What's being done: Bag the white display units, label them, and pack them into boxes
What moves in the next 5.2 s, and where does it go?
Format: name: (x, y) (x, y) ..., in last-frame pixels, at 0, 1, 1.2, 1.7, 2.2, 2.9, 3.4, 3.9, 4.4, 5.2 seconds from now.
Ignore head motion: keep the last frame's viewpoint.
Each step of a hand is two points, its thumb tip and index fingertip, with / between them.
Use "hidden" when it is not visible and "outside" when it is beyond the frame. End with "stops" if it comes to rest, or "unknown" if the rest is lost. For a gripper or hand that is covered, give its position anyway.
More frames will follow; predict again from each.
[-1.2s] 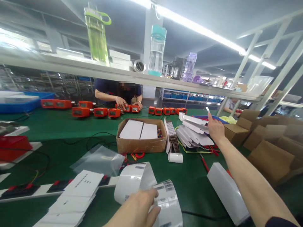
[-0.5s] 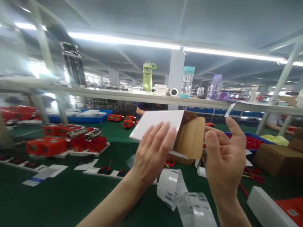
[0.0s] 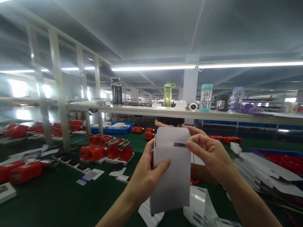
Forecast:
white cardboard product box: (171, 170) (167, 186) (166, 191) (134, 217) outside outside outside outside outside outside
small barcode label: (179, 145) (172, 152) (170, 159) (138, 180) (124, 207) hidden hidden hidden hidden hidden
bagged white display unit: hidden outside outside outside outside outside (181, 207) (160, 219) (155, 225) (156, 216)
left hand: (171, 155)/(161, 138) (167, 171)/(157, 150) (166, 182)/(155, 156) (104, 208)/(132, 180) outside/(116, 197) outside/(130, 206) outside/(150, 209) outside/(147, 211) outside/(147, 209) outside/(150, 209)
right hand: (186, 143)/(187, 147) (174, 149)/(180, 155) (164, 159)/(179, 144) (154, 161)/(154, 149) outside outside (191, 190)/(191, 170) (181, 220)/(175, 203) (176, 223)/(168, 204) (174, 207)/(167, 191)

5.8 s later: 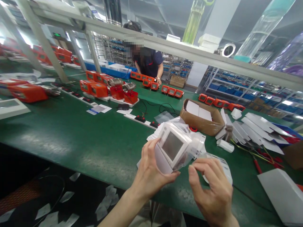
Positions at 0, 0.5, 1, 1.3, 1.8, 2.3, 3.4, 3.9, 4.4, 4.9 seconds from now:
white cardboard product box: (161, 161) (160, 162) (162, 164) (160, 164) (162, 158) (161, 158) (157, 162) (144, 162) (148, 170) (150, 169)
bagged white display unit: (174, 146) (172, 145) (174, 146) (170, 149) (159, 158) (158, 161) (154, 167) (152, 169) (150, 171) (147, 173)
left hand: (173, 170)/(159, 139) (173, 170)/(157, 140) (174, 171)/(159, 141) (171, 170)/(155, 141) (171, 172)/(151, 142) (164, 176)/(153, 149) (163, 177)/(150, 147) (156, 171)/(144, 150) (159, 178)/(135, 153) (166, 182)/(130, 154)
right hand: (192, 167)/(190, 168) (188, 171)/(182, 166) (188, 167)/(180, 170) (180, 171)/(174, 171) (166, 171)/(169, 173) (165, 162)/(170, 143) (164, 156)/(156, 145) (141, 176)/(142, 154) (151, 177)/(154, 155) (164, 159)/(158, 154)

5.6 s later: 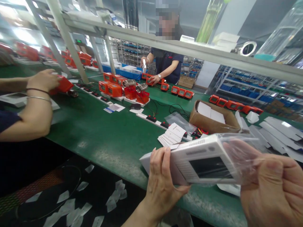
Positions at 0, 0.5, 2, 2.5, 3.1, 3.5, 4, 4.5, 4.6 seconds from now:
white cardboard product box: (161, 165) (161, 163) (170, 164) (173, 165) (174, 166) (172, 166) (171, 166) (173, 166) (174, 167)
bagged white display unit: (206, 163) (218, 175) (207, 160) (203, 163) (200, 159) (185, 150) (181, 148) (185, 151) (186, 151)
left hand: (186, 176)/(169, 150) (182, 174)/(180, 157) (188, 178)/(191, 143) (186, 182)/(184, 145) (184, 180)/(178, 143) (180, 175)/(173, 139) (181, 174)/(169, 138) (181, 176)/(170, 140) (183, 176)/(171, 140)
right hand: (261, 162)/(250, 164) (279, 191)/(267, 189) (224, 152)/(223, 150) (211, 166)/(214, 149) (207, 165)/(214, 156) (208, 185)/(208, 181) (194, 178)/(190, 174) (191, 176)/(193, 181) (192, 176)/(192, 181)

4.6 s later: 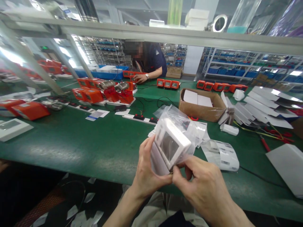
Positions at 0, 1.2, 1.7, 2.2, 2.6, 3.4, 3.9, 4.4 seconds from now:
white cardboard product box: (160, 163) (143, 171) (139, 163) (143, 162) (165, 157) (167, 154) (169, 152) (166, 156)
small barcode label: hidden hidden (135, 161) (143, 154) hidden hidden hidden hidden
bagged white display unit: (171, 144) (136, 179) (121, 177) (134, 172) (161, 164) (169, 154) (173, 149) hidden
left hand: (172, 169)/(153, 137) (152, 192)/(126, 149) (142, 179)/(125, 154) unknown
right hand: (177, 168)/(178, 173) (149, 180)/(145, 161) (140, 182)/(132, 172) (141, 182)/(144, 160) (167, 159)/(164, 146) (176, 155)/(166, 140) (175, 145)/(167, 134) (168, 150)/(161, 141)

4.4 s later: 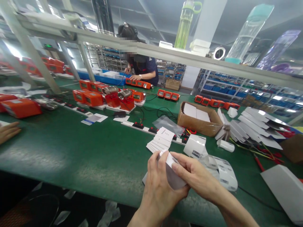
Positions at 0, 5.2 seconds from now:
left hand: (179, 180)/(166, 153) (196, 197)/(192, 172)
right hand: (173, 164)/(164, 154) (205, 172)/(221, 157)

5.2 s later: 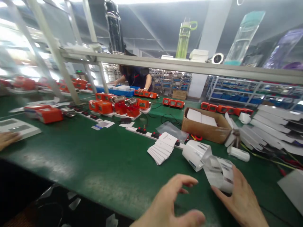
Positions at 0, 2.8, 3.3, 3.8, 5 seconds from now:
curled strip of barcode labels: (212, 165) (157, 152) (157, 152) hidden hidden
clear plastic bag: (172, 131) hidden (160, 125) (132, 133) (144, 144)
left hand: (195, 207)/(192, 177) (152, 150)/(159, 145) (149, 147)/(152, 141) (128, 138)/(137, 136) (134, 139)/(137, 140)

